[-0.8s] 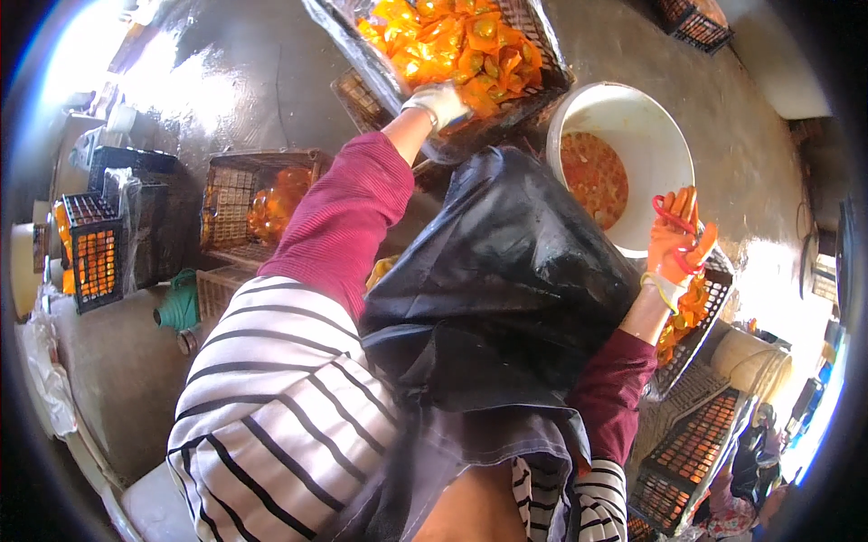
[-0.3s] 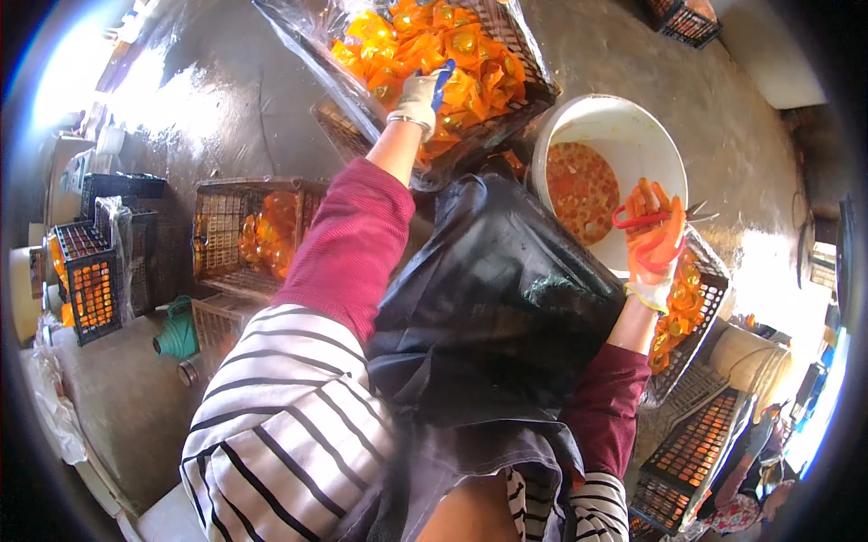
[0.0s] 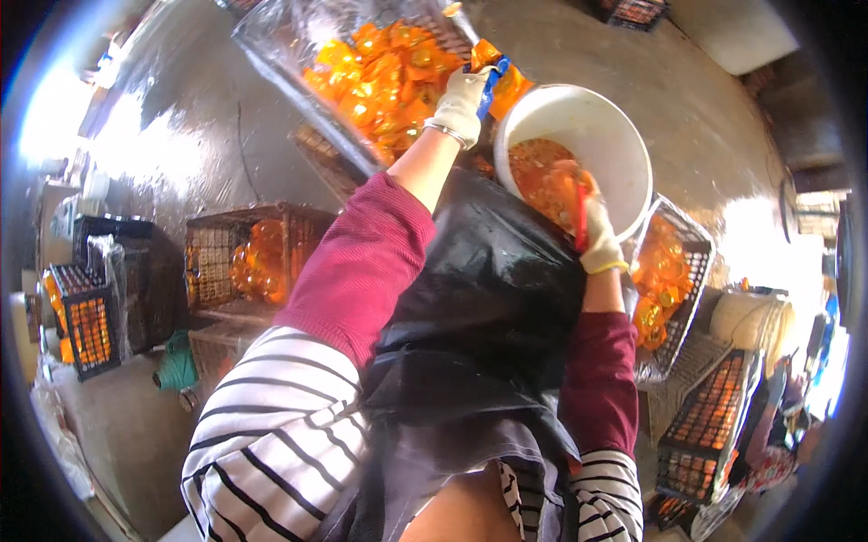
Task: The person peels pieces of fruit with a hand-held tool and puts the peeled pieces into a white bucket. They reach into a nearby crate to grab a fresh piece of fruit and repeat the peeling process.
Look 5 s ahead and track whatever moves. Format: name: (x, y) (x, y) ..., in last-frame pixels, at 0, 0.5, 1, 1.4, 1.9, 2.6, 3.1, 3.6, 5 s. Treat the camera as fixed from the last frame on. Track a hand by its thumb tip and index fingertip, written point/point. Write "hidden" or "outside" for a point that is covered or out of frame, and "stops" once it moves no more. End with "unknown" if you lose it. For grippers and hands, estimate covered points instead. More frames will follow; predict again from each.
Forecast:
red-handled scissors: (580, 201) (585, 182) (571, 180) (585, 184) (576, 184) (587, 188) (627, 192) (645, 210) (570, 184)
orange peel piece: (502, 79) (562, 140) (567, 118) (586, 134) (579, 140) (588, 134) (637, 126) hidden hidden
orange peel piece: hidden hidden hidden hidden hidden hidden hidden (415, 103) (565, 122)
left hand: (495, 75)/(489, 71) (561, 116)/(552, 117) (543, 106)/(537, 103) (558, 122)/(557, 115) (556, 122)/(540, 114) (572, 132)/(569, 118) (502, 91)/(496, 79) (430, 135)/(430, 129) (561, 96)/(568, 98)
right hand: (566, 180)/(563, 166) (575, 174)/(573, 169) (561, 172)/(558, 166) (569, 173)/(565, 168) (572, 175)/(570, 178) (586, 174)/(575, 171) (628, 175)/(613, 168) (671, 191)/(642, 162) (559, 174)/(558, 167)

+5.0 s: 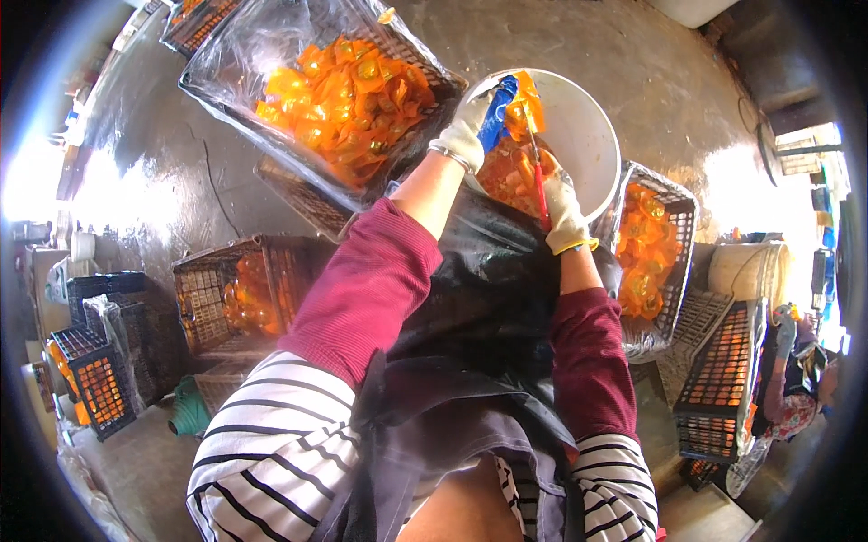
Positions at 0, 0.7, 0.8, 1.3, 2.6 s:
red-handled scissors: (537, 169) (548, 177) (537, 169) (556, 166) (617, 168)
orange peel piece: (523, 108) (538, 129) (521, 116) (545, 109) hidden
left hand: (513, 83)/(523, 84) (540, 132)/(533, 137) (523, 129)/(518, 130) (529, 112)/(527, 109) (408, 104)/(394, 86)
right hand: (524, 161)/(523, 154) (538, 166)/(539, 158) (533, 162)/(532, 155) (541, 153)/(534, 149) (641, 158)/(616, 135)

